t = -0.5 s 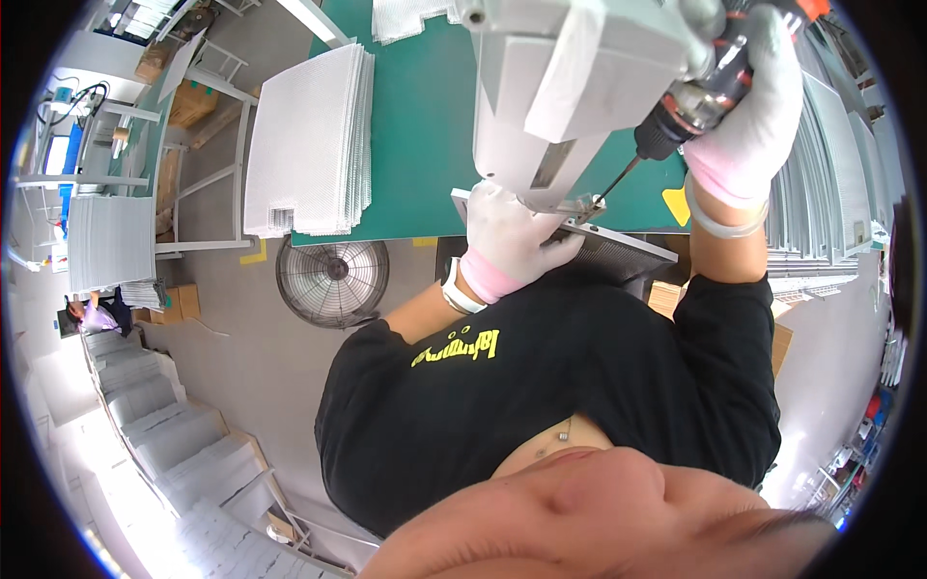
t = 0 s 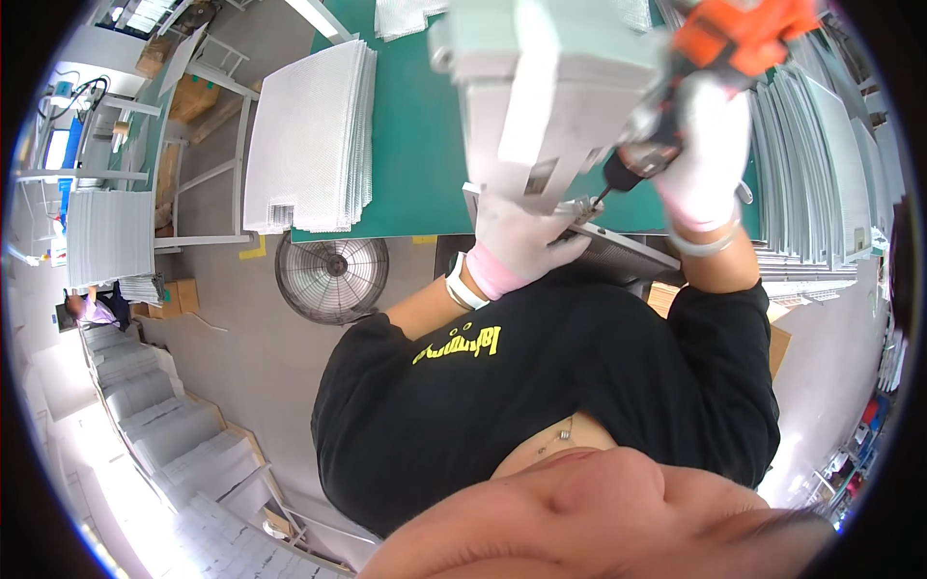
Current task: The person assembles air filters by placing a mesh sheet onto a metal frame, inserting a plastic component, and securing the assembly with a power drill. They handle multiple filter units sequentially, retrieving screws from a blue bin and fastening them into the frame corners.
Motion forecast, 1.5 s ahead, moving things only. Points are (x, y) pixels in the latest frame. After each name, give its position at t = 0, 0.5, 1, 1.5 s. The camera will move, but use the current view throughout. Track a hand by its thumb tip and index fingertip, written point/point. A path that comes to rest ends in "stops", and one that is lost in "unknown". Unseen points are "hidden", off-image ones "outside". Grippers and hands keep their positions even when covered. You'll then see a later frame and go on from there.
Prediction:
orange and black power drill: (702, 72) (707, 50) (721, 39) hidden
grey boxy feeder tool with white tape: (543, 90) (582, 177) (567, 126) (803, 57)
metal-framed mesh air filter: (605, 252) (636, 283) (609, 260) (610, 241)
left hand: (580, 238)/(584, 211) (577, 255)/(584, 225) (588, 245)/(580, 218) (592, 202)/(588, 175)
right hand: (706, 73)/(671, 27) (692, 131)/(603, 46) (751, 63)/(657, 4) unknown

